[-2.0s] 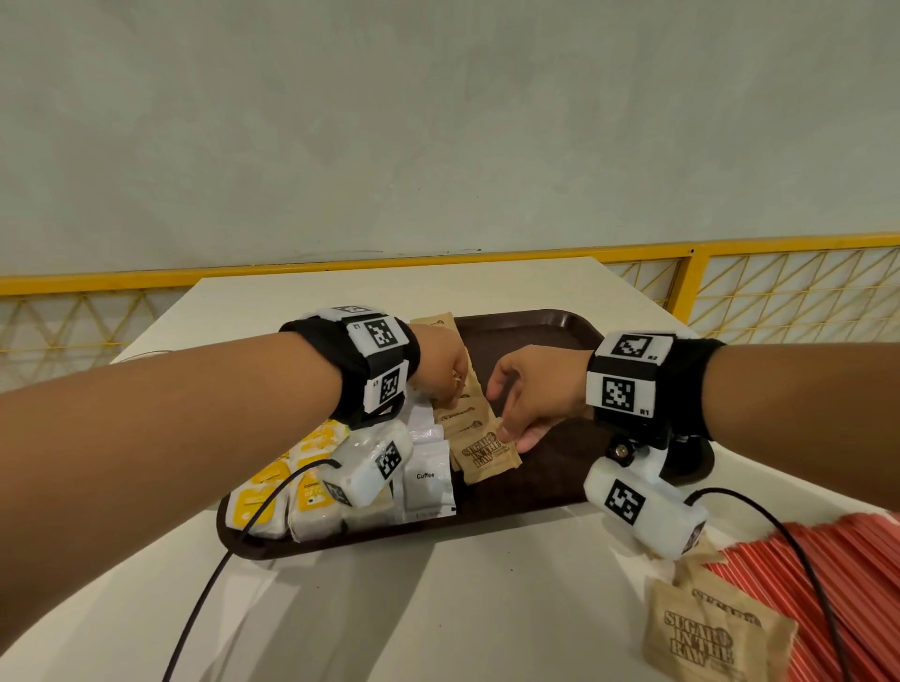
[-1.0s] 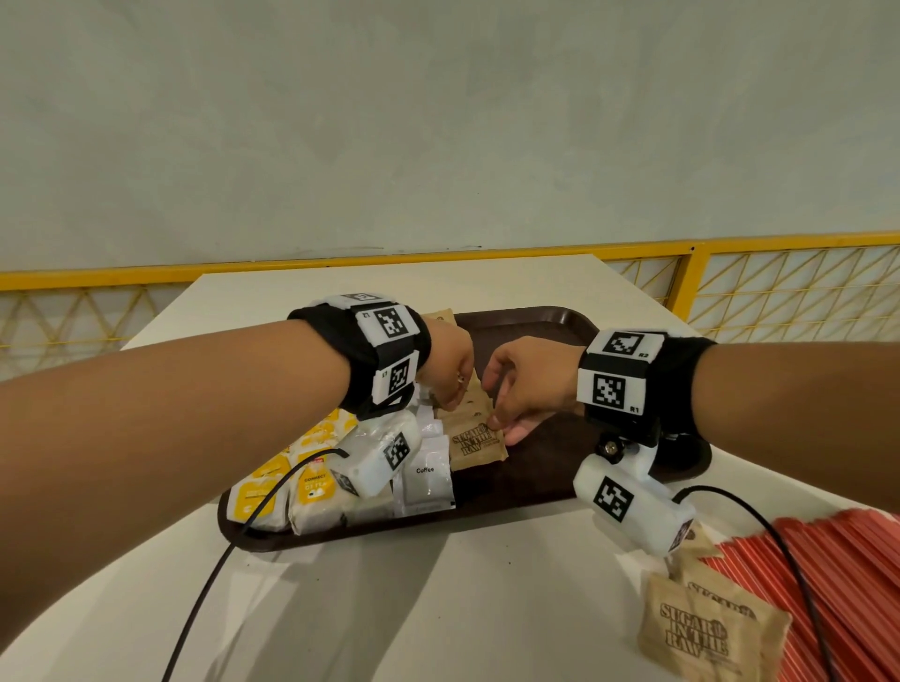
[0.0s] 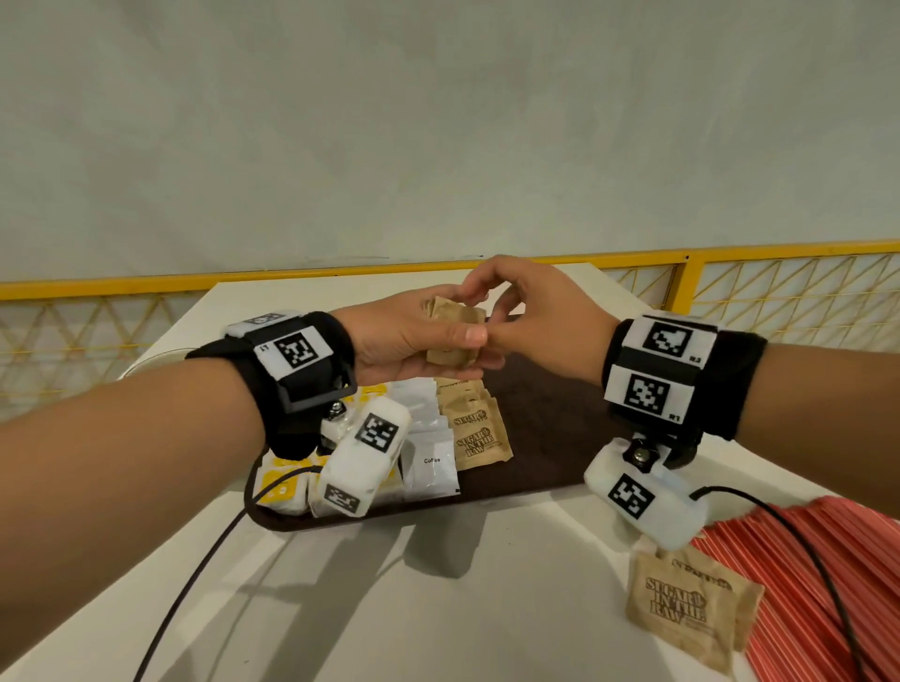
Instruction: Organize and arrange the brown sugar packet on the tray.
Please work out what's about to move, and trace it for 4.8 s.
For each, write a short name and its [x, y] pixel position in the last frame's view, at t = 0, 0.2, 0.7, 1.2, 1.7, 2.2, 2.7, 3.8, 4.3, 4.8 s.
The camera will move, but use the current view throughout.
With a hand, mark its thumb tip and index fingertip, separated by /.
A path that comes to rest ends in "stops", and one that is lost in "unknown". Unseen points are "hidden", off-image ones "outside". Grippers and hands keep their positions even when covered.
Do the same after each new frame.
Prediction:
brown sugar packet: [454, 332] [457, 340] [471, 343] [498, 436] [493, 441] [491, 464] [491, 465] [490, 465] [488, 449] [495, 460]
left hand: [495, 344]/[511, 309] [494, 314]/[510, 319] [486, 277]/[504, 315] [470, 427]/[480, 424] [465, 421]/[473, 413] [466, 412]/[471, 416] [464, 405]/[461, 407] [466, 404]/[453, 395] [461, 416]/[466, 422] [466, 418]/[462, 420]
right hand: [465, 326]/[460, 297] [461, 337]/[464, 308] [472, 347]/[469, 325] [503, 438]/[495, 422] [507, 439]/[503, 413] [507, 430]/[509, 424] [506, 433]/[504, 411] [507, 444]/[509, 419] [512, 437]/[508, 412] [520, 450]/[510, 420]

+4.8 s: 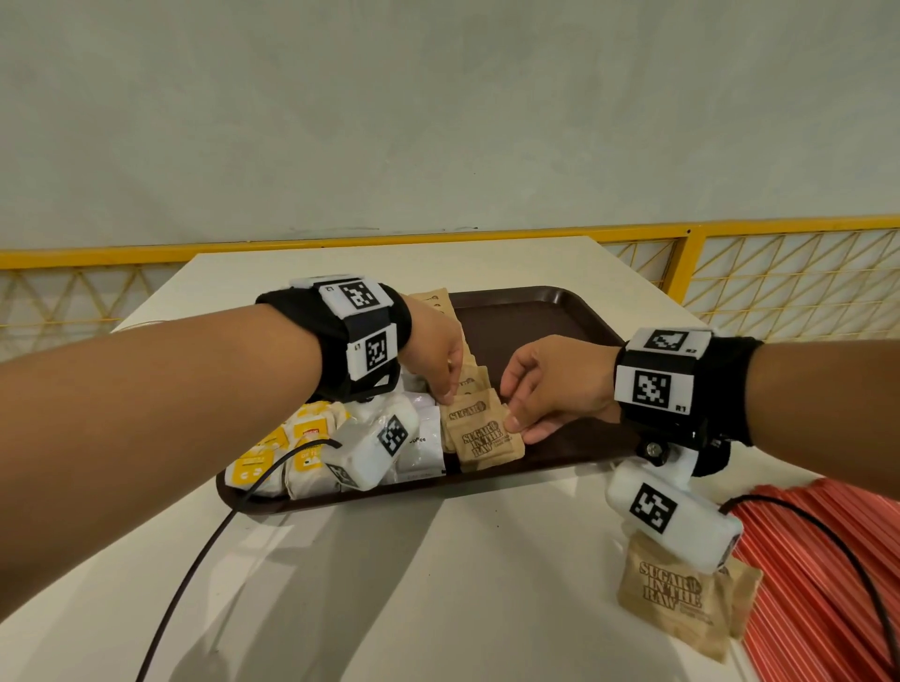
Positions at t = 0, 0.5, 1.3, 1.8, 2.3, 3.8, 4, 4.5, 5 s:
brown sugar packet: hidden hidden hidden hidden hidden [524, 530] [487, 493] [461, 384] [380, 298]
bunch of brown sugar packets: [686, 589] [686, 589] [686, 589] [686, 589] [686, 589] [744, 603] [724, 599] [603, 387] [523, 232]
left hand: [455, 396]/[451, 398] [436, 357]/[428, 351] [436, 368]/[437, 377] [446, 369]/[439, 370] [445, 371]/[441, 372] [536, 510]/[541, 498] [478, 476]/[488, 454] [442, 375]/[457, 349] [394, 227]/[458, 260]
right hand: [511, 429]/[501, 398] [499, 384]/[497, 379] [497, 426]/[497, 406] [493, 420]/[496, 409] [490, 397]/[494, 394] [745, 599]/[688, 530] [723, 607]/[684, 544] [598, 376]/[604, 377] [539, 234]/[535, 220]

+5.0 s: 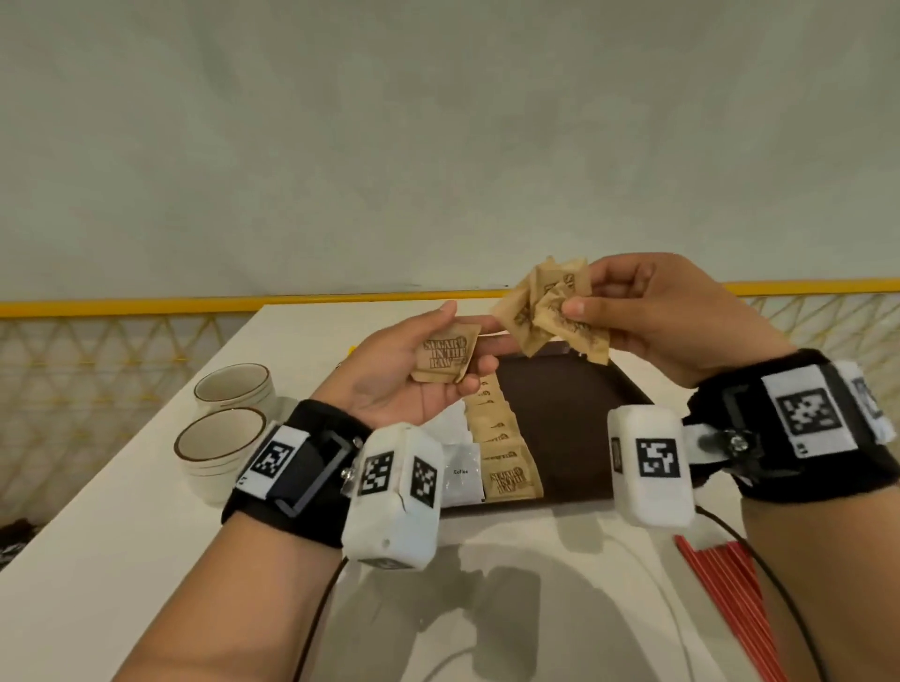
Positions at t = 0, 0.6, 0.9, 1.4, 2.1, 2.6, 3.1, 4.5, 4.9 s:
brown sugar packet: [444, 353] [451, 340] [448, 343] [472, 390] hidden hidden hidden hidden hidden
bunch of brown sugar packets: [554, 309] [497, 335] [511, 352] [516, 393] [490, 391] [492, 396] [463, 409] hidden hidden
brown sugar packet: hidden hidden hidden hidden hidden hidden [483, 393] [515, 328] [509, 341]
left hand: [457, 302]/[503, 326] [427, 264]/[516, 305] [437, 293]/[479, 307] [493, 355]/[540, 356] [490, 315]/[528, 353] [484, 318]/[531, 365] [451, 304]/[535, 370] [493, 319]/[497, 322] [493, 330]/[493, 331]
right hand: [566, 310]/[562, 299] [496, 338]/[489, 330] [512, 355]/[510, 343] [502, 373]/[502, 333] [469, 373]/[463, 336] [473, 406]/[465, 364] [489, 402]/[484, 370] [522, 335]/[520, 323] [523, 346]/[522, 336]

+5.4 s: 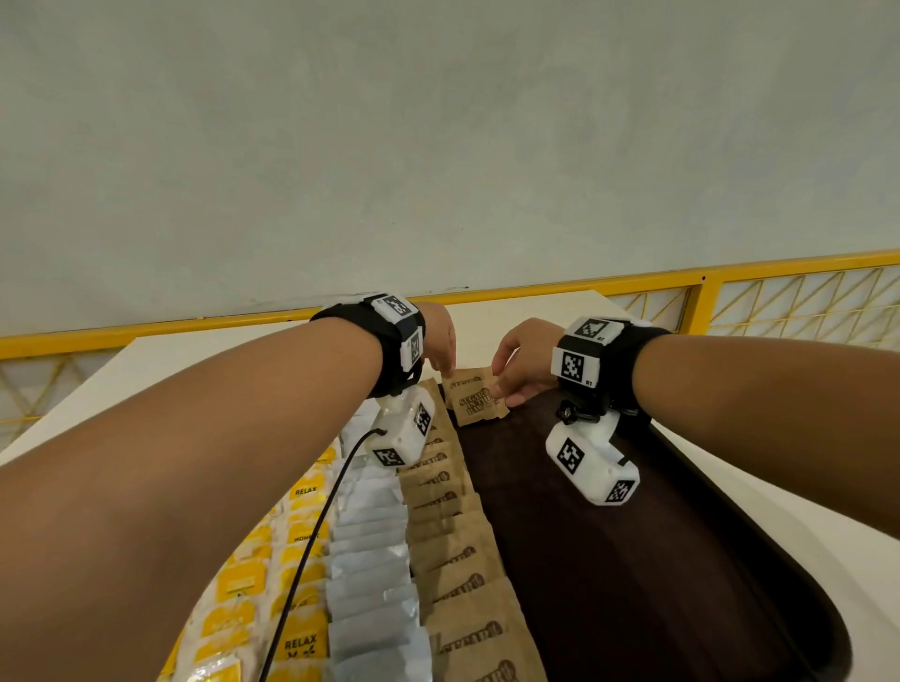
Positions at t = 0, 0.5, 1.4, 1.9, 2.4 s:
brown sugar packet: hidden hidden [495, 355] [486, 406] [482, 423]
left hand: [453, 368]/[450, 363] [453, 370]/[448, 364] [475, 340]/[479, 345] [459, 380]/[458, 379] [459, 385]/[455, 376]
right hand: [496, 393]/[496, 378] [492, 400]/[493, 383] [497, 359]/[506, 353] [498, 404]/[500, 396] [499, 418]/[504, 404]

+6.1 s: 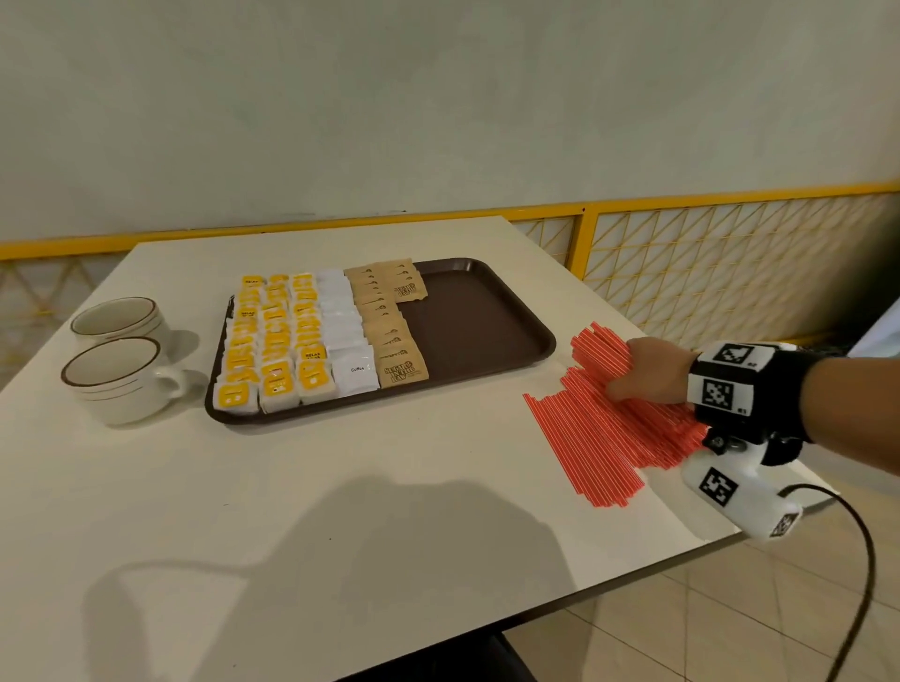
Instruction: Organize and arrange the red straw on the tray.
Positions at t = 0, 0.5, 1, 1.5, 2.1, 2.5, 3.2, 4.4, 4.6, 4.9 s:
bundle of red straws: [629, 387] [581, 322] [392, 430] [385, 447] [338, 441] [340, 457] [333, 457] [486, 317] stops
right hand: [604, 394]/[617, 393] [541, 344]/[549, 324] [339, 440]/[361, 421] [352, 455]/[364, 441] [304, 517]/[315, 443] [355, 525]/[354, 487] [390, 476]/[376, 473] [458, 327]/[467, 327] [464, 327]/[476, 332] [466, 327]/[482, 328]

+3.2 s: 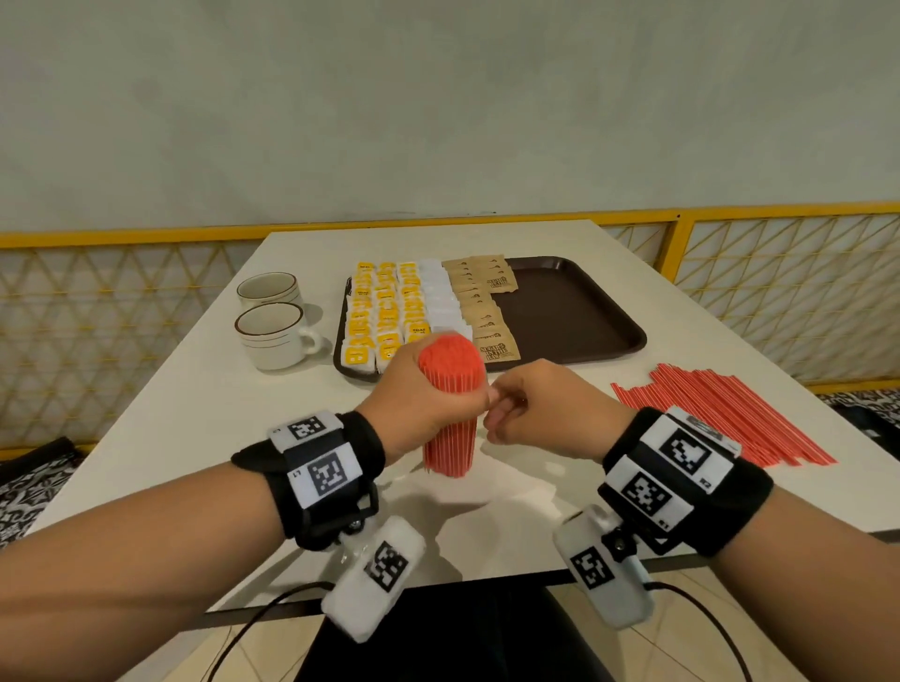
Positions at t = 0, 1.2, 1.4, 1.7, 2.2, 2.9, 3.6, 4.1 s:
bundle of red straws: [451, 402] [579, 307] [578, 312] [577, 309] [582, 326] [582, 325] [594, 319] [595, 316]
left hand: [498, 392]/[482, 366] [576, 291]/[577, 298] [573, 296]/[569, 304] [568, 305]/[570, 300] [550, 312]/[555, 311] [551, 307]/[550, 310] [568, 309]/[576, 301] [576, 313]/[587, 305]
right hand: [492, 430]/[482, 423] [552, 314]/[560, 314] [555, 316]/[565, 323] [556, 318]/[572, 320] [584, 321]/[589, 315] [579, 337]/[586, 320] [581, 338]/[591, 321] [587, 347]/[594, 323]

